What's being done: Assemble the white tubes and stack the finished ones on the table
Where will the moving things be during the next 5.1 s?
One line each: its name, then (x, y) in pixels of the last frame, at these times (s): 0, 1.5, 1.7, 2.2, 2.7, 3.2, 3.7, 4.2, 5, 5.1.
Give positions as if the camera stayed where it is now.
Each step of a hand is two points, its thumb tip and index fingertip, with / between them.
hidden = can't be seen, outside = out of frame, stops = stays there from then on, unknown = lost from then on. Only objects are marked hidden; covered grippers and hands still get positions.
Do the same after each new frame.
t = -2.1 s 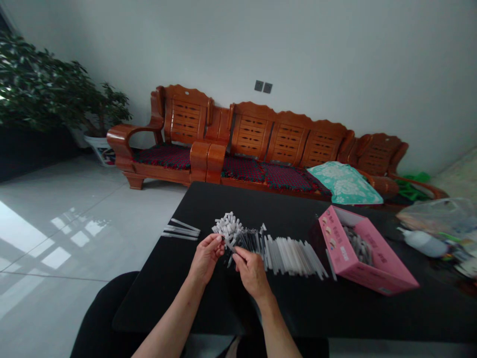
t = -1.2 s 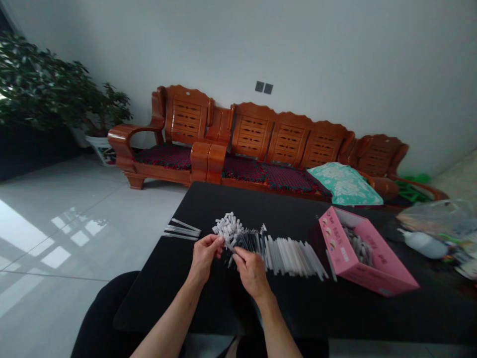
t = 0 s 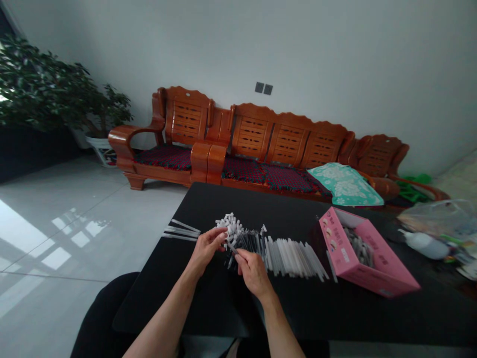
translucent white pen tube: (234, 252) (242, 258) (257, 253) (265, 250) (263, 251) (251, 253) (248, 252) (249, 250) (246, 249) (246, 247)
left hand: (227, 236)/(228, 236) (223, 236)/(224, 237) (218, 240)/(219, 238) (230, 240)/(234, 239) (229, 232)/(232, 228) (223, 241)/(220, 238) (227, 244)/(223, 244) (231, 246)/(226, 248) (231, 243)/(228, 244) (231, 242)/(228, 243)
right hand: (237, 254)/(235, 267) (242, 247)/(236, 256) (258, 242)/(253, 249) (266, 248)/(262, 249) (265, 249)/(260, 251) (253, 249)/(252, 248) (249, 248)/(248, 247) (250, 247)/(249, 247) stops

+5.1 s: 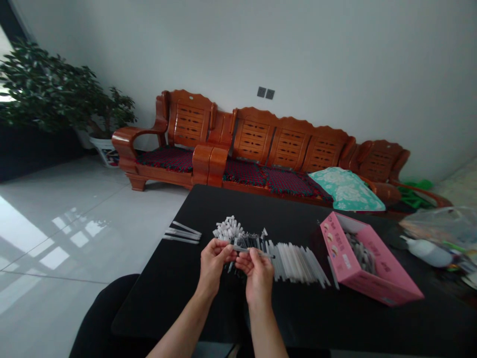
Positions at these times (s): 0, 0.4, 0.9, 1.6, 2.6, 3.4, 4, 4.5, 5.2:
translucent white pen tube: (249, 252) (241, 254) (180, 246) (185, 240) stops
translucent white pen tube: hidden hidden hidden hidden (271, 253) (267, 249) (266, 240) (267, 230) (247, 245)
thin black pen refill: hidden hidden hidden hidden hidden hidden (240, 243) (249, 251) hidden
left hand: (233, 245)/(230, 246) (239, 257)/(246, 252) (174, 245)/(179, 244) (181, 240)/(185, 239) (249, 244)/(244, 247) (240, 238)/(242, 245) (247, 237)/(248, 244) (245, 257)/(246, 267) (223, 229)/(237, 232)
right hand: (253, 247)/(250, 250) (242, 249)/(242, 260) (259, 252)/(256, 255) (279, 256)/(276, 256) (274, 260)/(273, 264) (267, 253)/(267, 258) (267, 242)/(266, 239) (263, 234)/(265, 230) (241, 250)/(244, 247)

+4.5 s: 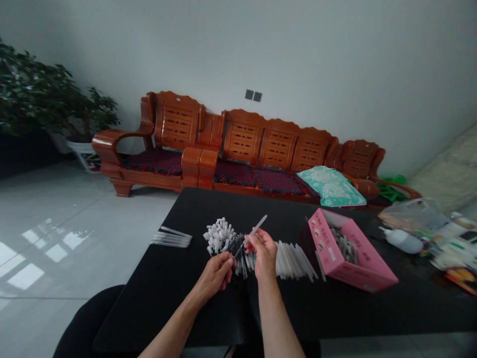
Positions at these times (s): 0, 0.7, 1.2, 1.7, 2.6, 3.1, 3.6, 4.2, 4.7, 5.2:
translucent white pen tube: (255, 230) (236, 246) (240, 249) (248, 251) (249, 254) (244, 254) (243, 251) stops
left hand: (234, 258)/(236, 268) (212, 232)/(226, 233) (223, 240)/(228, 234) (217, 252)/(219, 248) (219, 251)/(219, 249) (219, 251)/(219, 252) (224, 251)/(221, 255) (225, 251)/(222, 256) (231, 252)/(226, 245) (229, 249)/(225, 251)
right hand: (251, 234)/(254, 229) (230, 250)/(233, 247) (235, 250)/(235, 251) (249, 248)/(251, 253) (242, 251)/(243, 254) (238, 252)/(238, 253) (236, 249)/(237, 250) (235, 248)/(237, 251) (237, 245)/(239, 246) (236, 245)/(238, 246)

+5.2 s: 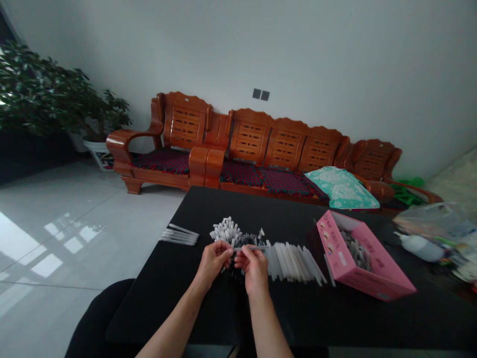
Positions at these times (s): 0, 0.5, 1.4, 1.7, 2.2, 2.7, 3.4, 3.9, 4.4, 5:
translucent white pen tube: (250, 249) (249, 248) (251, 248) (251, 248) (250, 247) (249, 248) (250, 247) (243, 246) (239, 246) (223, 261)
left hand: (236, 249)/(232, 251) (233, 247)/(230, 254) (234, 249)/(231, 255) (235, 250)/(230, 255) (232, 249)/(229, 255) (231, 247)/(230, 258) (233, 252)/(229, 259) (230, 255)/(224, 262) (228, 260)/(227, 267) (216, 244)/(215, 245)
right hand: (244, 245)/(245, 246) (242, 245)/(244, 247) (243, 245)/(244, 247) (242, 244)/(243, 246) (241, 244)/(242, 246) (240, 246)/(242, 247) (240, 245)/(241, 247) (235, 247)/(235, 250) (232, 248)/(232, 254) (220, 261)/(223, 268)

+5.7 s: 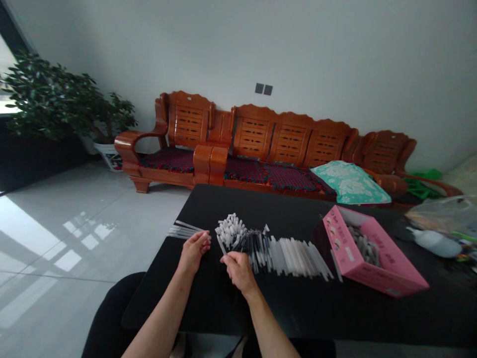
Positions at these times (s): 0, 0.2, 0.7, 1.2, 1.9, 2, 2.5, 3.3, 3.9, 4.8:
translucent white pen tube: (223, 250) (217, 249) (219, 248) (228, 248) (225, 247) (221, 247) (218, 248) (192, 243) (183, 245) (183, 245)
translucent white pen tube: hidden hidden hidden hidden hidden hidden hidden hidden (275, 246) (265, 242)
left hand: (209, 234)/(209, 232) (206, 232)/(206, 230) (212, 233)/(211, 235) (218, 232)/(215, 235) (213, 236)/(212, 235) (208, 236)/(208, 233) (207, 247)/(212, 245) (188, 239)/(192, 234) (196, 244)/(197, 237) (228, 248)/(230, 249)
right hand: (225, 256)/(222, 266) (222, 256)/(219, 269) (223, 254)/(223, 268) (227, 253)/(225, 263) (227, 251)/(226, 262) (225, 251)/(224, 261) (227, 250)/(225, 255) (276, 255)/(275, 255) (274, 255)/(274, 257) (267, 252)/(266, 254)

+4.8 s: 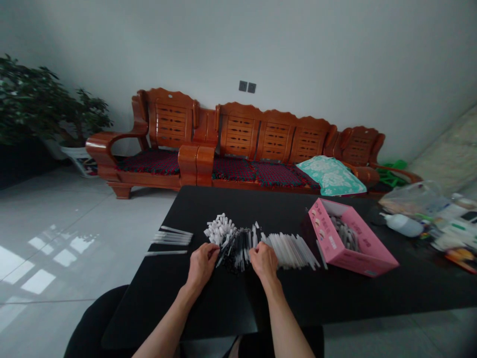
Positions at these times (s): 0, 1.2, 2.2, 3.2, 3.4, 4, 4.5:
translucent white pen tube: (255, 240) (255, 229) (243, 239) (237, 242) (229, 238) (235, 245) (232, 247)
thin black pen refill: (222, 253) (236, 247) hidden hidden hidden hidden hidden
left hand: (218, 250)/(220, 250) (232, 256)/(230, 263) (219, 238)/(227, 240) (218, 239)/(219, 235) (215, 235)/(216, 232) (210, 254)/(214, 252) (213, 244)/(215, 238)
right hand: (257, 249)/(256, 251) (252, 233)/(254, 230) (235, 244)/(237, 244) (233, 243)/(229, 250) (239, 242)/(236, 242) (237, 247)/(232, 244) (232, 248)/(225, 245)

